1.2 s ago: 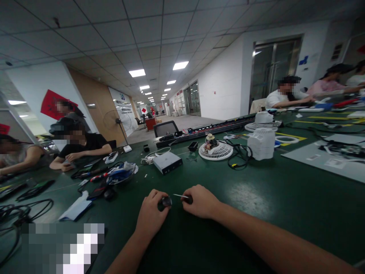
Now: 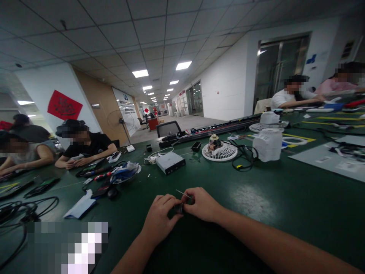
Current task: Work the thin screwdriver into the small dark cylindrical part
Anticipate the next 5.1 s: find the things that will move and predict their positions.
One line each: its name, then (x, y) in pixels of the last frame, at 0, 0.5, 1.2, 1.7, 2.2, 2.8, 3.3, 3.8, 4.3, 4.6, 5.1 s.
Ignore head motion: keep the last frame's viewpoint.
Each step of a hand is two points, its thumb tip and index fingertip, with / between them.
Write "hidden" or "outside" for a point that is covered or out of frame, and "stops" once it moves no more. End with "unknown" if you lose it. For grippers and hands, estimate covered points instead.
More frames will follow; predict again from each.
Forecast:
thin black-handled screwdriver: (186, 195) (186, 196) (186, 197) (188, 195) (189, 201) (188, 200) (189, 200) (189, 200) (189, 201) (189, 202) (190, 191)
small dark cylindrical part: (176, 209) (175, 211) (176, 210) (170, 202) stops
small round dark end cap: (182, 208) (181, 210) (181, 210) (174, 203) (176, 204) (176, 203) (177, 205) (178, 205) (177, 204) (178, 204) (183, 208)
left hand: (179, 214)/(182, 206) (180, 215)/(182, 208) (179, 215)/(182, 207) (172, 207)/(172, 200) (174, 209)/(174, 203) (173, 209)/(175, 203) (174, 210)/(176, 204) (175, 210)/(177, 204) (174, 209)/(176, 204) (174, 209)/(176, 204) (171, 206)/(176, 200)
right hand: (184, 207)/(182, 204) (182, 209)/(182, 205) (184, 210)/(183, 206) (190, 198)/(185, 198) (191, 204)/(184, 204) (191, 203)/(185, 203) (191, 204)/(185, 204) (191, 204)/(186, 204) (191, 204)/(187, 204) (191, 203)/(186, 204) (191, 197)/(191, 199)

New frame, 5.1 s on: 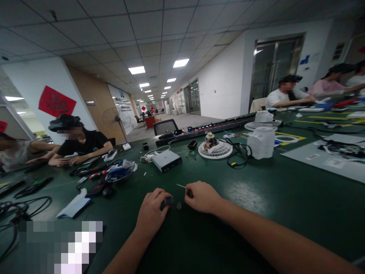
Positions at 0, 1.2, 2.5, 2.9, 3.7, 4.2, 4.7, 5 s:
thin black-handled screwdriver: (186, 189) (184, 197) (181, 196) (184, 198) (186, 194) (179, 200) (187, 188) (187, 186)
small round dark end cap: (179, 205) (175, 199) (167, 195) (172, 200) (173, 202) stops
left hand: (167, 204)/(171, 198) (172, 205)/(173, 196) (167, 200)/(166, 193) (171, 206)/(171, 199) (168, 206)/(173, 200) (167, 205)/(176, 200) (171, 207)/(174, 197) (173, 207)/(175, 197)
right hand: (186, 195)/(187, 196) (179, 205)/(175, 203) (182, 201)/(177, 195) (185, 200)/(179, 200) (185, 197)/(186, 198) (177, 208)/(178, 202) (187, 192)/(182, 191) (182, 196)/(178, 192)

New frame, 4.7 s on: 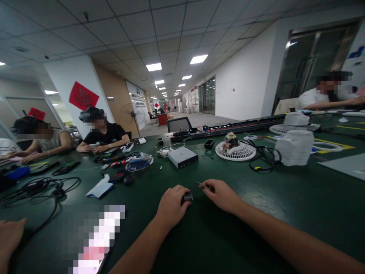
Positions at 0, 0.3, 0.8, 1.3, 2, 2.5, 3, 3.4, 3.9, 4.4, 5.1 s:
thin black-handled screwdriver: (205, 186) (206, 184) (203, 188) (201, 194) (202, 193) (203, 194) (203, 195) (202, 199) (203, 197) (200, 197) (202, 188)
left hand: (188, 202)/(191, 193) (191, 202)/(192, 193) (192, 206)/(192, 186) (193, 208)/(199, 198) (187, 200)/(188, 194) (189, 205)/(192, 198) (189, 205)/(192, 199) (189, 205)/(193, 200) (190, 205)/(195, 199) (184, 195)/(187, 185) (191, 205)/(190, 202)
right hand: (205, 189)/(199, 189) (200, 193)/(196, 189) (198, 197)/(195, 196) (196, 201)/(194, 194) (203, 195)/(197, 195) (204, 198)/(199, 197) (204, 199)/(199, 198) (204, 201)/(199, 201) (204, 200)/(199, 201) (199, 204)/(200, 200) (197, 199)/(196, 195)

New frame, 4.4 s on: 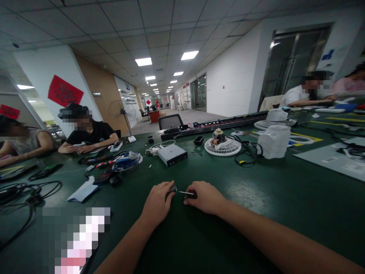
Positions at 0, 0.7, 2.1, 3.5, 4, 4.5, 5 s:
thin black-handled screwdriver: (188, 193) (189, 185) (190, 193) (190, 194) (191, 193) (186, 192) (186, 188)
small dark cylindrical part: (172, 191) (176, 197) (174, 194) (174, 197) (174, 199) (173, 197) (176, 197)
left hand: (172, 193)/(175, 182) (178, 202)/(177, 199) (173, 200)/(173, 197) (175, 202)/(175, 200) (175, 202)/(178, 197) (174, 201)/(175, 194) (178, 202)/(176, 200)
right hand: (186, 201)/(187, 196) (184, 196)/(184, 192) (190, 195)/(184, 193) (190, 197)/(188, 200) (193, 193)/(193, 194) (185, 196)/(182, 195) (185, 195)/(183, 194)

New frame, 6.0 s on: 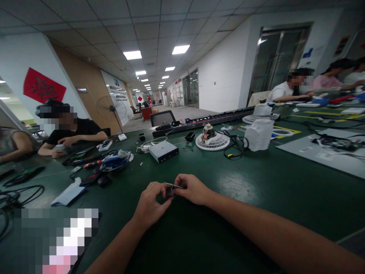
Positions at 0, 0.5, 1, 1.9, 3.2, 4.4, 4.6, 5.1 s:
thin black-handled screwdriver: (176, 186) (180, 179) (182, 185) (182, 186) (179, 184) (182, 185) (184, 186) (183, 189)
right hand: (173, 193)/(175, 189) (181, 181)/(179, 180) (182, 187)/(178, 187) (183, 187)/(182, 188) (174, 193)/(175, 191) (185, 188)/(179, 188) stops

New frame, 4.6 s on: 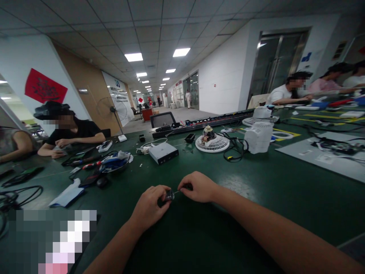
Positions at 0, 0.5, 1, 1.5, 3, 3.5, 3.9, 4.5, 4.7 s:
small round dark end cap: (172, 196) (171, 196) (172, 195) (179, 203) (172, 196) (173, 191) (170, 193) (178, 196) (177, 196)
right hand: (183, 190)/(179, 191) (183, 193)/(179, 193) (184, 194)/(180, 195) (183, 191)/(181, 191) (175, 195)/(176, 191) (179, 189)/(176, 184) (181, 189)/(177, 190) (182, 191)/(179, 191) (178, 198)/(182, 193)

